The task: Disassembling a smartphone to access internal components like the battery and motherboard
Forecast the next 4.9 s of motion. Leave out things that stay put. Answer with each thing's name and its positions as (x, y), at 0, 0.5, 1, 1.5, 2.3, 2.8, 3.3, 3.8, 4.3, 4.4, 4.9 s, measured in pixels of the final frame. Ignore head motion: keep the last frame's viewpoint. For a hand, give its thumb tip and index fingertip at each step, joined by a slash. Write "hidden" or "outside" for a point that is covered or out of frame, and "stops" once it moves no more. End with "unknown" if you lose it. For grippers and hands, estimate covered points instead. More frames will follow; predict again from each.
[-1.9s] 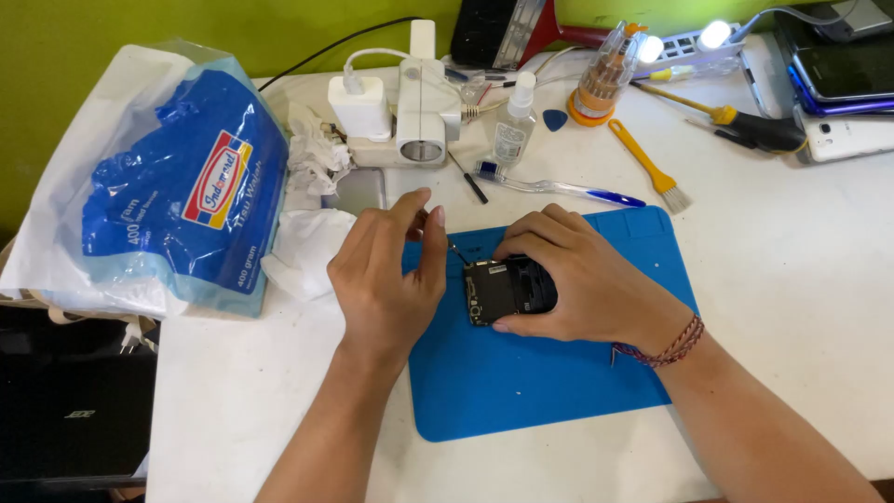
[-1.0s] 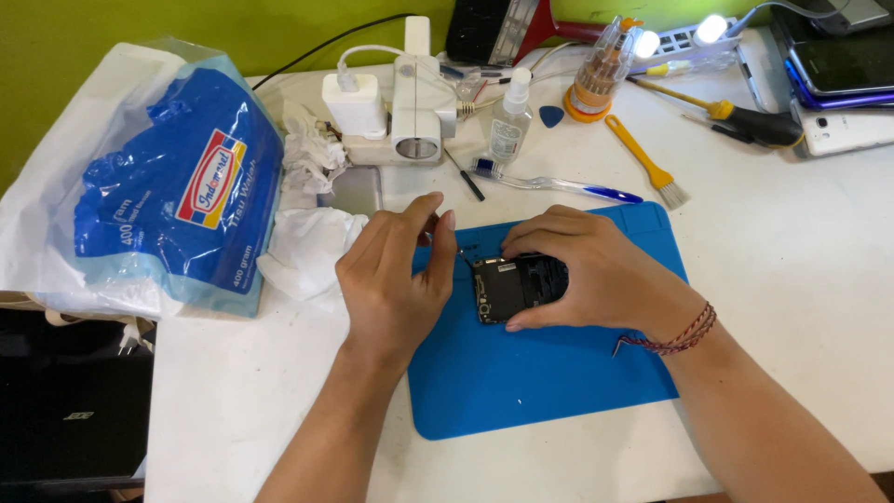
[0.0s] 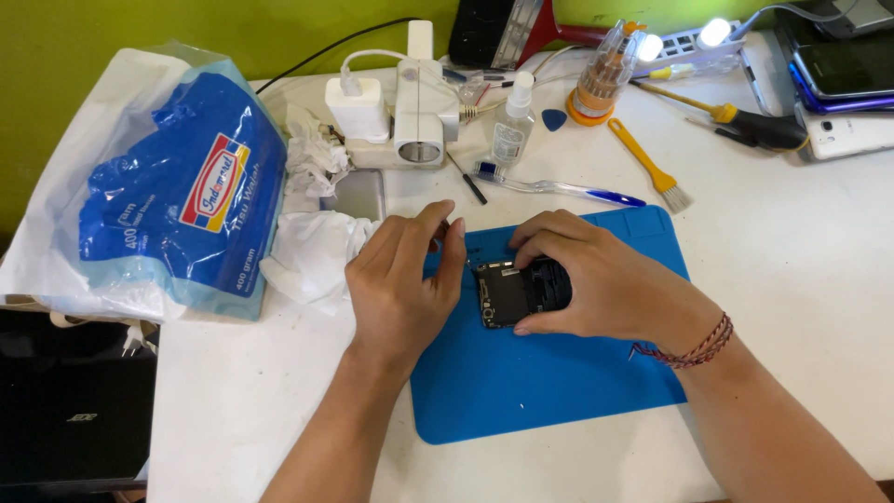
black opened smartphone: (522, 291) (523, 288) (519, 290) (520, 290) (520, 298) (521, 303) (525, 304) (526, 306) (534, 279) stops
small precision screwdriver: (441, 233) (443, 231) (443, 232) (449, 231) (460, 256) (458, 301) (456, 307) (457, 311) hidden hidden hidden
left hand: (458, 217)/(451, 205) (459, 217)/(452, 203) (461, 216)/(454, 203) (464, 216)/(456, 201) (445, 209)/(439, 194) (439, 234)/(443, 221) (436, 239)/(436, 251) (437, 241)/(438, 262) (534, 318)/(522, 208) (532, 320)/(523, 207) (511, 324)/(517, 219)
right hand: (517, 336)/(515, 270) (515, 331)/(512, 261) (508, 334)/(511, 262) (507, 334)/(511, 262) (508, 344)/(514, 269) (513, 355)/(514, 278) (519, 354)/(506, 281) (523, 357)/(506, 280) (513, 319)/(525, 235) stops

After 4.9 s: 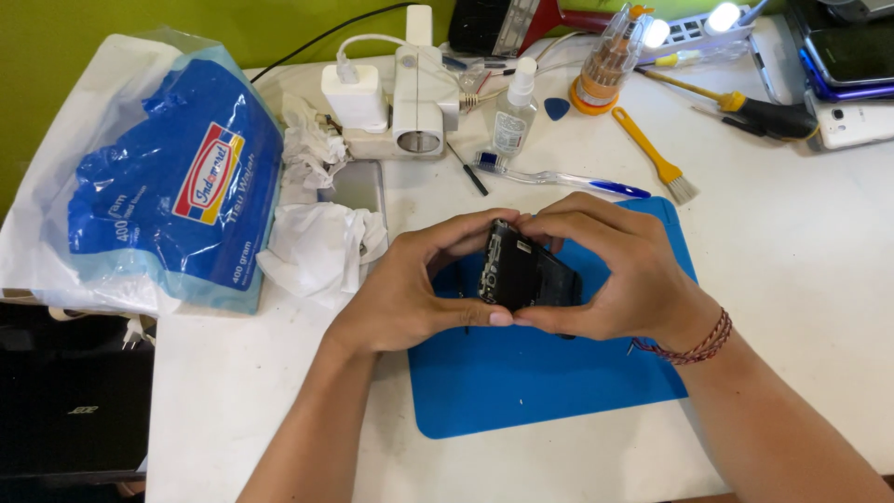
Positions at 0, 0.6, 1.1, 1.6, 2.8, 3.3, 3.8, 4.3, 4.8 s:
left hand: (510, 319)/(516, 211) (500, 320)/(518, 226) (496, 326)/(513, 228) (498, 323)/(513, 229) (483, 317)/(511, 233) (482, 317)/(512, 236) (483, 318)/(514, 234) (493, 328)/(515, 236) (495, 332)/(519, 237)
right hand: (511, 319)/(523, 227) (503, 315)/(515, 236) (500, 318)/(530, 246) (503, 319)/(528, 244) (493, 314)/(537, 245) (490, 311)/(535, 252) (492, 310)/(537, 255) (497, 320)/(531, 255) (501, 319)/(534, 256)

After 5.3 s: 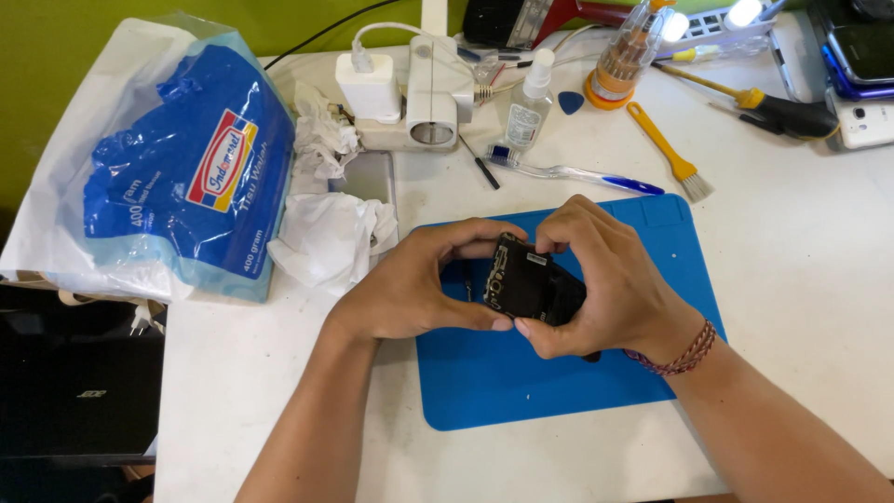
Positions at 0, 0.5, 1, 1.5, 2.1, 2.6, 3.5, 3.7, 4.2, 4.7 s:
black opened smartphone: (539, 289) (540, 306) (506, 315) (503, 324) (510, 325) (515, 327) (514, 330) (513, 332) (530, 333) (530, 332)
left hand: (507, 326)/(526, 238) (510, 310)/(523, 237) (499, 283)/(525, 219) (506, 282)/(532, 229) (504, 280)/(529, 223) (507, 286)/(531, 231) (509, 294)/(529, 235) (510, 298)/(530, 235) (540, 298)/(549, 239) (541, 297)/(538, 242)
right hand: (516, 320)/(541, 249) (518, 308)/(538, 253) (514, 304)/(521, 230) (513, 287)/(519, 241) (517, 291)/(513, 243) (523, 292)/(519, 243) (513, 303)/(522, 249) (514, 302)/(522, 249) (543, 256)/(529, 238) (543, 250)/(530, 234)

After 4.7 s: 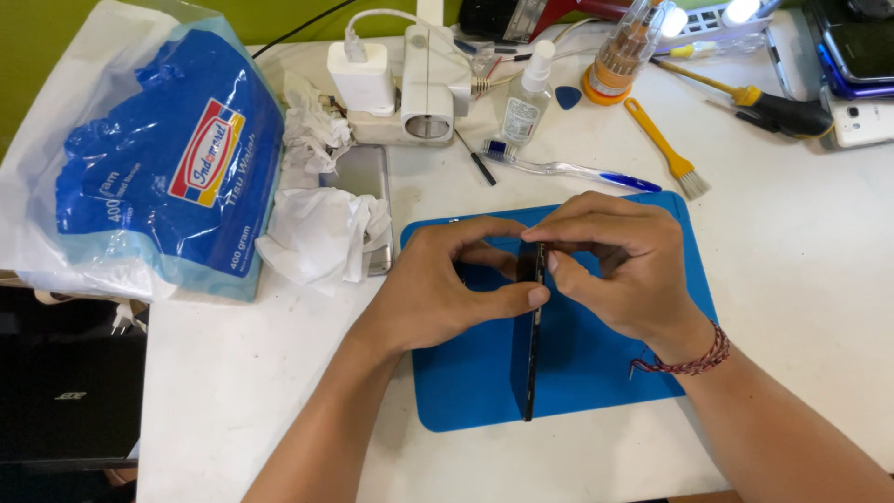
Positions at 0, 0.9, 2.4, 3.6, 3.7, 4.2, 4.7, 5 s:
black opened smartphone: (529, 331) (530, 328) (505, 321) (549, 288) (549, 291) (550, 303) (549, 265) (536, 294)
left hand: (542, 295)/(537, 239) (546, 290)/(539, 248) (501, 269)/(496, 300) (504, 317)/(531, 280) (503, 319)/(532, 282) (499, 332)/(531, 294) (507, 299)/(530, 259) (515, 315)/(542, 278)
right hand: (543, 248)/(530, 231) (545, 252)/(530, 235) (525, 268)/(523, 239) (560, 307)/(557, 270) (561, 312)/(558, 274) (559, 330)/(558, 291) (554, 284)/(543, 278) (539, 302)/(557, 292)

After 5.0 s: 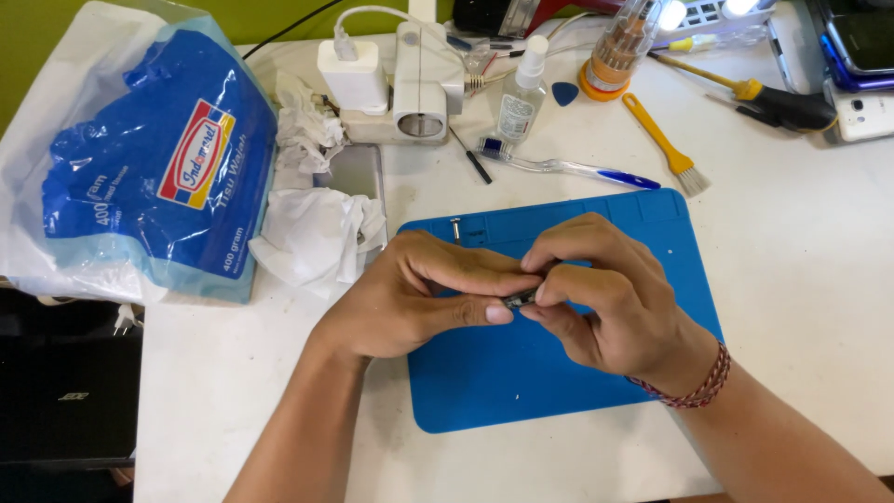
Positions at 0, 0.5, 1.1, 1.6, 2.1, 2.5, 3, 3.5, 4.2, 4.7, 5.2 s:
black opened smartphone: (528, 296) (513, 255) (510, 255) (505, 262) (519, 317) (522, 315) (522, 326) (525, 310) (522, 276) (537, 277) (543, 273)
left hand: (507, 317)/(534, 280) (474, 237)/(489, 208) (475, 227)/(478, 156) (494, 248)/(481, 185) (500, 291)/(476, 254) (501, 290)/(480, 261) (502, 297)/(490, 258) (519, 308)/(484, 240) (527, 273)/(479, 234) (520, 277)/(497, 244) (535, 293)/(507, 258)
right hand: (530, 304)/(548, 294) (498, 275)/(538, 195) (518, 248)/(534, 183) (519, 263)/(528, 186) (527, 298)/(504, 242) (523, 307)/(508, 243) (524, 302)/(518, 255) (524, 313)/(539, 242) (520, 246)/(558, 205) (501, 283)/(569, 248) (502, 295)/(575, 226)

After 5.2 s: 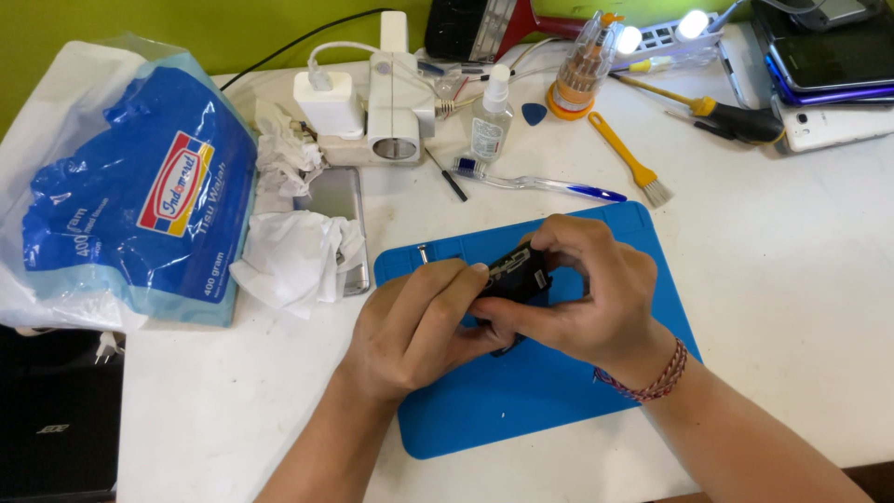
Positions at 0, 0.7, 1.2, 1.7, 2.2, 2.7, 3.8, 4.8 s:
black opened smartphone: (513, 286) (494, 286) (493, 292) (488, 298) (493, 298) (495, 296) (490, 291) (517, 311)
left hand: (505, 305)/(477, 273) (477, 273)/(449, 218) (462, 260)/(482, 217) (473, 271)/(477, 216) (491, 284)/(471, 221) (473, 268)/(473, 222) (460, 260)/(469, 211) (479, 278)/(492, 250)
right hand: (476, 308)/(541, 241) (527, 269)/(519, 220) (493, 291)/(502, 230) (484, 292)/(496, 234) (502, 292)/(493, 234) (502, 282)/(493, 232) (498, 269)/(485, 223) (498, 296)/(484, 242)

